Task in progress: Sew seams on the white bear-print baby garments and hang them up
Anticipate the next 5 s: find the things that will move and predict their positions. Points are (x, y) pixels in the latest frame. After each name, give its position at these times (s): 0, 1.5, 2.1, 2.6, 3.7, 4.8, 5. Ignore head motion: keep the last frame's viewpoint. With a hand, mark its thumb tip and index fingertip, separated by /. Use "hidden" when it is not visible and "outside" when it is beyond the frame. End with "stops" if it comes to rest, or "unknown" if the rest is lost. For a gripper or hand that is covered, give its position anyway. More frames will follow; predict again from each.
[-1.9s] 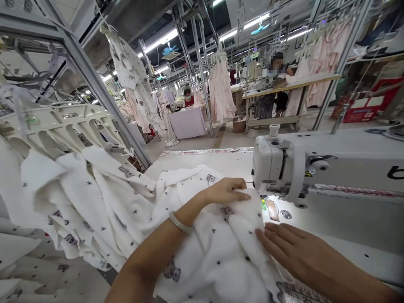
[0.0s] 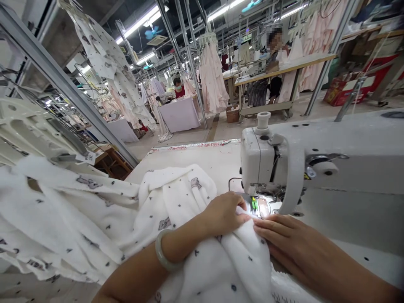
white bear-print baby garment: (199, 231) (198, 236) (199, 237) (195, 223) (196, 224) (193, 224) (193, 223)
left hand: (249, 218)/(247, 213) (252, 268)/(262, 247) (242, 256)/(262, 252) (246, 232)/(260, 225) (236, 227)/(242, 221) (246, 216)/(243, 214) (248, 227)/(249, 231)
right hand: (266, 240)/(250, 227) (285, 288)/(286, 288) outside (277, 263)/(262, 262) (268, 240)/(261, 236) (274, 237)/(264, 238) (266, 243)/(255, 242)

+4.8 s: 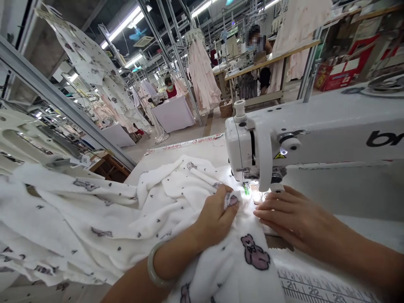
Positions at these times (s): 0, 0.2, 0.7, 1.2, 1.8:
left hand: (237, 201)/(235, 200) (240, 211)/(242, 214) (240, 230)/(252, 224) (242, 217)/(253, 214) (249, 214)/(255, 220)
right hand: (263, 217)/(255, 219) (257, 223)/(248, 224) (261, 230)/(267, 241) (260, 219)/(263, 228) (262, 218)/(262, 226)

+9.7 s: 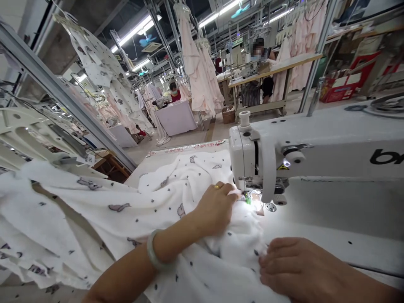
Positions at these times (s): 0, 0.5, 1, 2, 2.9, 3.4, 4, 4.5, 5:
left hand: (232, 203)/(236, 204) (233, 218)/(246, 210) (236, 211)/(247, 210) (235, 227)/(251, 216) (234, 214)/(246, 214) (236, 211)/(247, 213) (250, 230)/(246, 214) (237, 233)/(238, 221) (250, 204)/(237, 205)
right hand: (276, 291)/(263, 295) (274, 279)/(261, 292) (269, 263)/(259, 272) (269, 255)/(254, 260) (258, 230)/(257, 246) (257, 220)/(248, 226) (258, 217)/(240, 212) (258, 219)/(253, 218) (258, 210)/(252, 217)

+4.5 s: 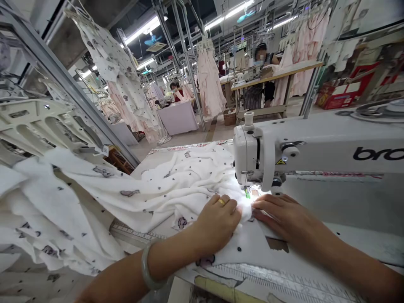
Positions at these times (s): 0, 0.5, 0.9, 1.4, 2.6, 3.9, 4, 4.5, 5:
white bear-print baby garment: (193, 194) (194, 192) (194, 190) (195, 190) (194, 189) (194, 187) (193, 187) (193, 186) (191, 182)
left hand: (237, 224)/(238, 214) (250, 197)/(238, 199) (238, 208)/(239, 203) (249, 206)/(240, 206) (239, 208)/(245, 208) (234, 204)/(245, 199) (231, 205)/(244, 199) (245, 224)/(244, 221) (234, 211)/(244, 205)

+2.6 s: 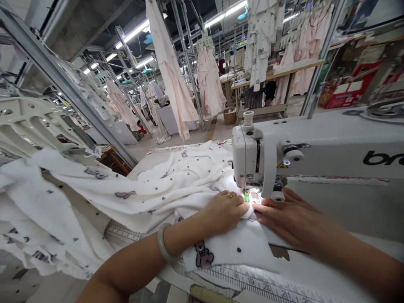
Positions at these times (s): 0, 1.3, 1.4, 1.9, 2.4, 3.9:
white bear-print baby garment: (191, 191) (191, 189) (190, 190) (190, 188) (188, 184) (188, 183)
left hand: (237, 211)/(244, 211) (233, 207)/(244, 202) (229, 208)/(242, 202) (244, 228)/(242, 226) (233, 215)/(243, 208) (244, 213)/(244, 215)

